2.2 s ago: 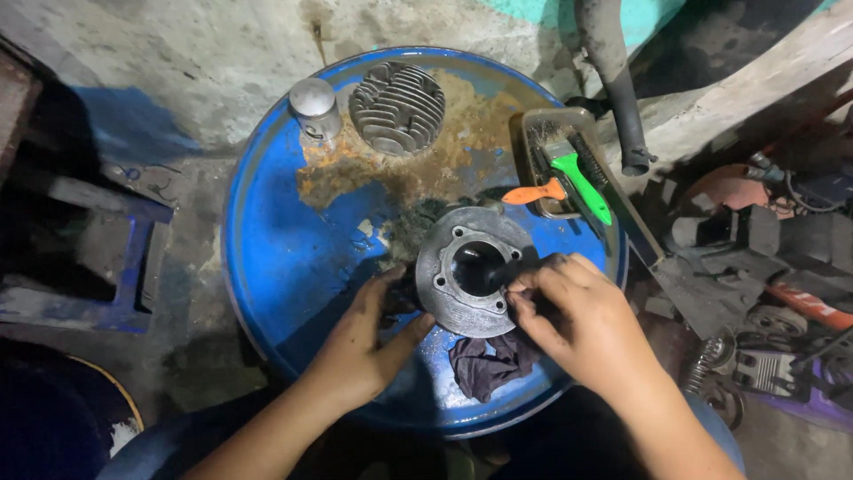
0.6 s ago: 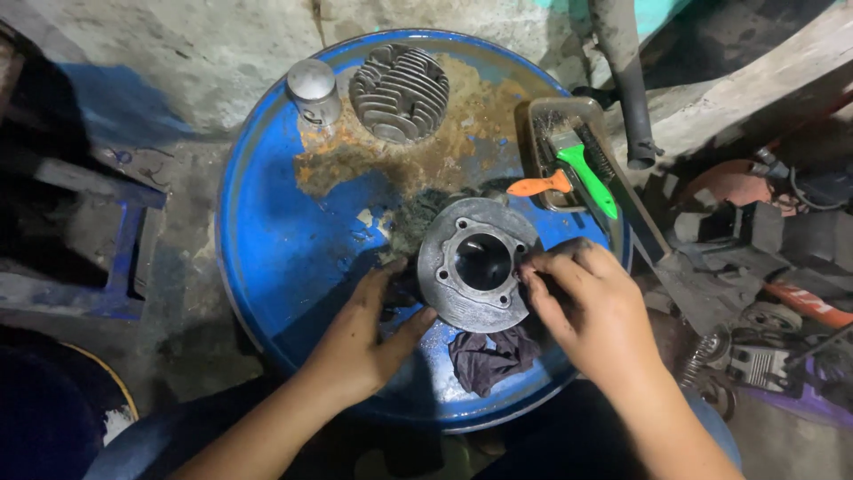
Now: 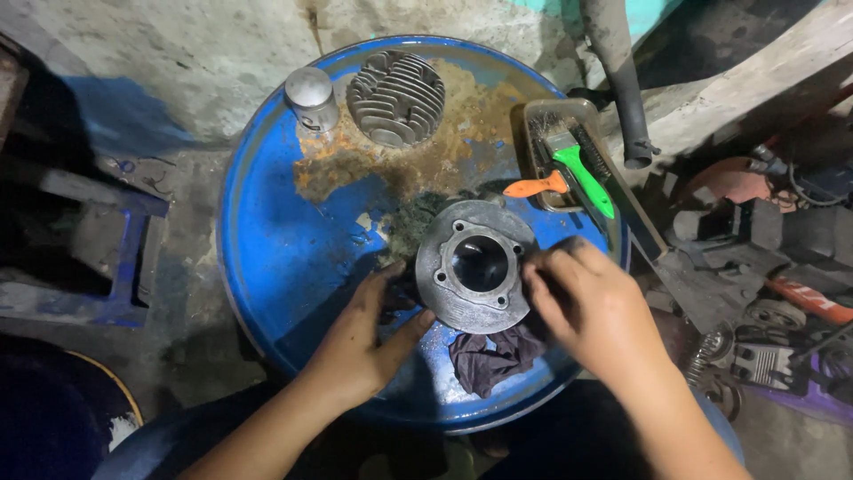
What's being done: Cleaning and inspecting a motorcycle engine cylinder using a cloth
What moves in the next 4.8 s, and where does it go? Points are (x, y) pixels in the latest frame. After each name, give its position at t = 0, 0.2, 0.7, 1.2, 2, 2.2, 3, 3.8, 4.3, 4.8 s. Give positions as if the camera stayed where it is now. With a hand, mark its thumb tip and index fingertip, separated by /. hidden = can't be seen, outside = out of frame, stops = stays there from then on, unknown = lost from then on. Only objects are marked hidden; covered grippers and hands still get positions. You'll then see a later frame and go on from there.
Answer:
dark purple cloth: (496, 357) (493, 357) (494, 360) (494, 359) (492, 358) (493, 362) (492, 361) (499, 354) (509, 345) (554, 301)
right hand: (532, 280)/(532, 272) (519, 306)/(523, 297) (518, 308)/(526, 305) (513, 301)/(523, 300) (519, 277)/(525, 275) (510, 297)/(516, 296) (513, 293)/(517, 296) (525, 265)/(524, 255) (556, 313)/(525, 259) (614, 278)/(656, 212)

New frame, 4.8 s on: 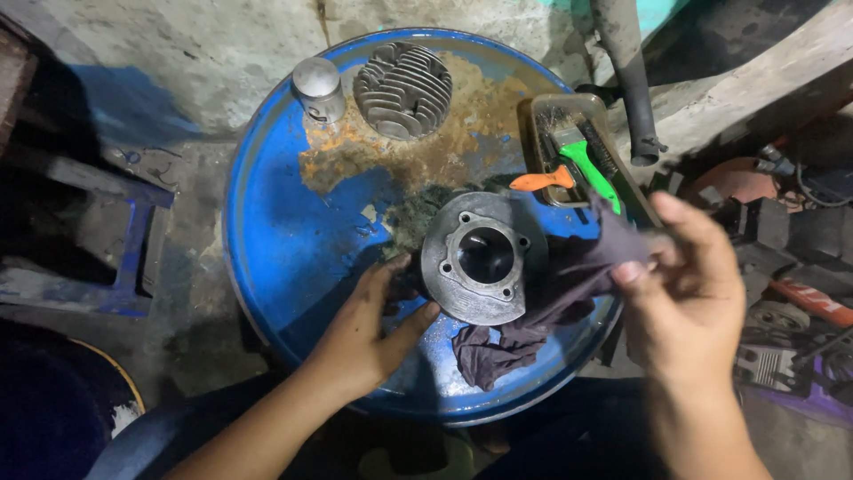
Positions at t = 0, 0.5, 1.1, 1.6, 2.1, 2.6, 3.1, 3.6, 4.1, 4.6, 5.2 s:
dark purple cloth: (560, 293) (487, 312) (440, 264) (476, 349) (489, 343) (499, 337) (489, 347) (490, 350) (490, 345) (471, 339) (483, 341)
left hand: (432, 311)/(414, 262) (413, 279)/(420, 254) (418, 281)/(419, 255) (423, 278)/(421, 257) (424, 281)/(417, 261) (424, 286)/(415, 249) (435, 297)/(421, 257) (437, 297)/(420, 257) (436, 294)/(420, 258) (431, 291)/(425, 255) (424, 286)/(417, 253)
right hand: (621, 270)/(665, 205) (507, 352)/(502, 270) (449, 332)/(438, 252) (450, 270)/(483, 182) (511, 265)/(554, 190) (507, 332)/(541, 234) (500, 341)/(538, 249) (496, 341)/(537, 244) (502, 362)/(531, 263) (464, 416)/(455, 300) (489, 397)/(485, 304)

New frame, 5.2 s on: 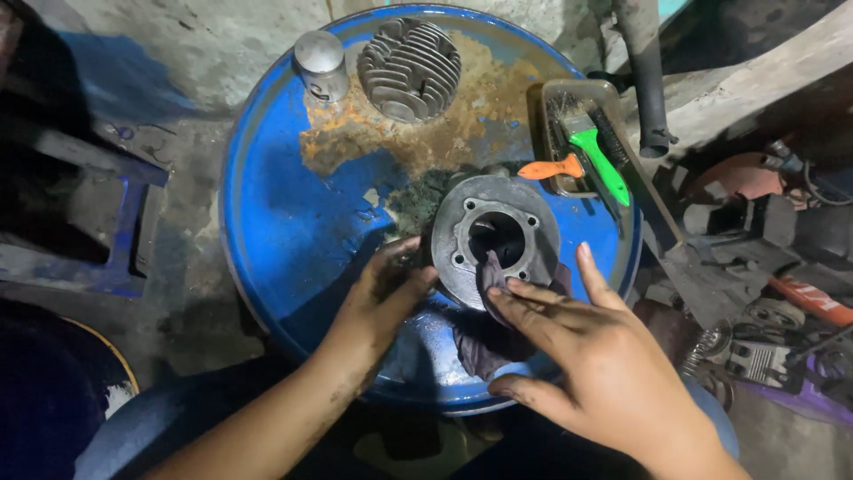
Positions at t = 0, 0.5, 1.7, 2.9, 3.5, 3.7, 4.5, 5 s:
dark purple cloth: (490, 333) (488, 345) (477, 330) (472, 303) (472, 326) (483, 318) (491, 338) (492, 338)
left hand: (429, 275)/(422, 241) (418, 273)/(423, 251) (414, 272)/(424, 264) (409, 269)/(422, 264) stops
right hand: (494, 390)/(494, 296) (470, 390)/(475, 292) (462, 385)/(452, 281) (457, 357)/(464, 291) (453, 345)/(448, 290) (479, 341)/(471, 295) (484, 385)/(487, 310) (487, 379)/(488, 312)

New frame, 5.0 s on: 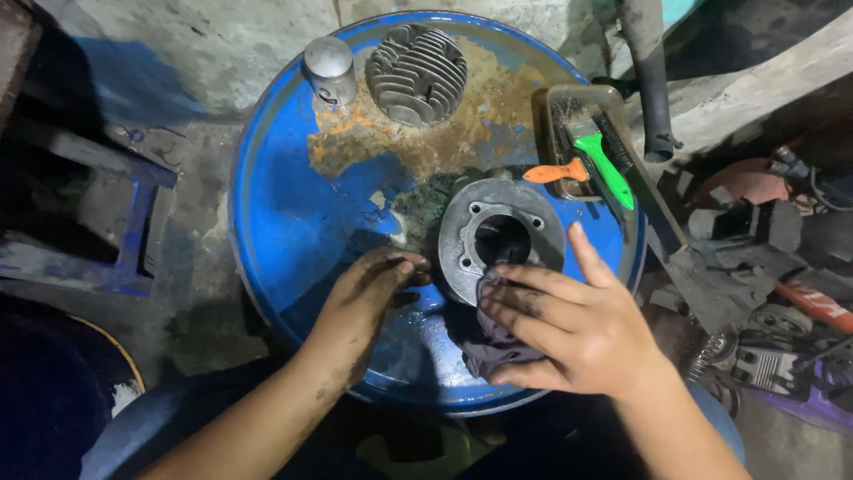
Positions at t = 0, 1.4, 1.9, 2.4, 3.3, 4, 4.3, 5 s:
dark purple cloth: (496, 339) (474, 325) (486, 327) (487, 334) (493, 328) (482, 324) (471, 325) (475, 317)
left hand: (409, 265)/(422, 261) (416, 271)/(426, 265) (418, 267)/(428, 262) (421, 272)/(425, 263) (422, 273)/(427, 265) (423, 274)/(428, 265) stops
right hand: (490, 379)/(492, 313) (463, 361)/(455, 293) (480, 349)/(493, 319) (493, 349)/(521, 328) (485, 352)/(498, 316) (477, 359)/(474, 297) (459, 364)/(451, 283) (475, 339)/(473, 290)

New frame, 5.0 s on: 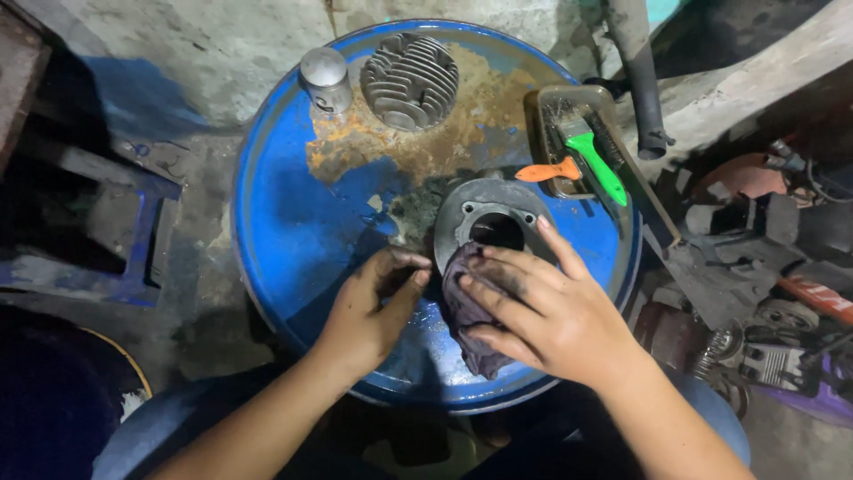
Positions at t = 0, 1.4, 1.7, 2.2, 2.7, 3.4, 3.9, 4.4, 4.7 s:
dark purple cloth: (469, 312) (456, 299) (460, 323) (476, 342) (502, 334) (520, 323) stops
right hand: (469, 334)/(466, 285) (440, 300)/(451, 246) (441, 294)/(446, 240) (459, 309)/(456, 290) (544, 308)/(525, 287) (550, 256)/(542, 234) (550, 242)/(544, 216) (553, 267)/(541, 250) (555, 255)/(542, 231)

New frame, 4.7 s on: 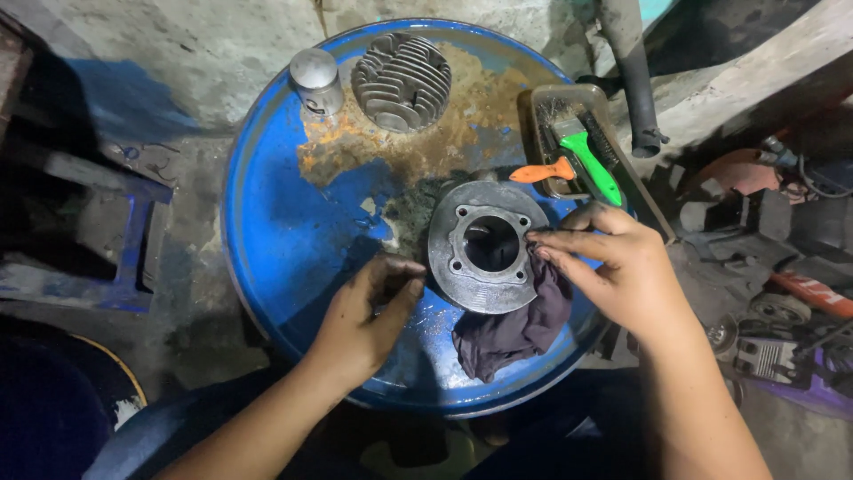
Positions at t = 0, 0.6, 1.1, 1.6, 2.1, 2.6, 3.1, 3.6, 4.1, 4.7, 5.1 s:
dark purple cloth: (514, 328) (508, 332) (473, 342) (482, 324) (485, 330) (475, 324) (480, 328) (483, 328) (493, 330) (524, 315) (536, 301)
left hand: (416, 285)/(421, 276) (413, 286)/(421, 273) (447, 331)/(450, 311) (438, 257)/(398, 221) (442, 284)/(441, 269) (438, 251)/(412, 262) (417, 258)/(401, 236) (457, 307)/(466, 288) (465, 307)/(484, 290) (490, 291)/(490, 262) (548, 325)/(515, 302)
right hand: (550, 257)/(537, 234) (538, 298)/(522, 278) (498, 347)/(487, 320) (552, 233)/(548, 192) (553, 239)/(545, 191) (499, 310)/(553, 183) (505, 308)/(558, 174) (496, 333)/(494, 298) (523, 328)/(526, 321) (568, 278)/(571, 280) (586, 285)/(586, 291)

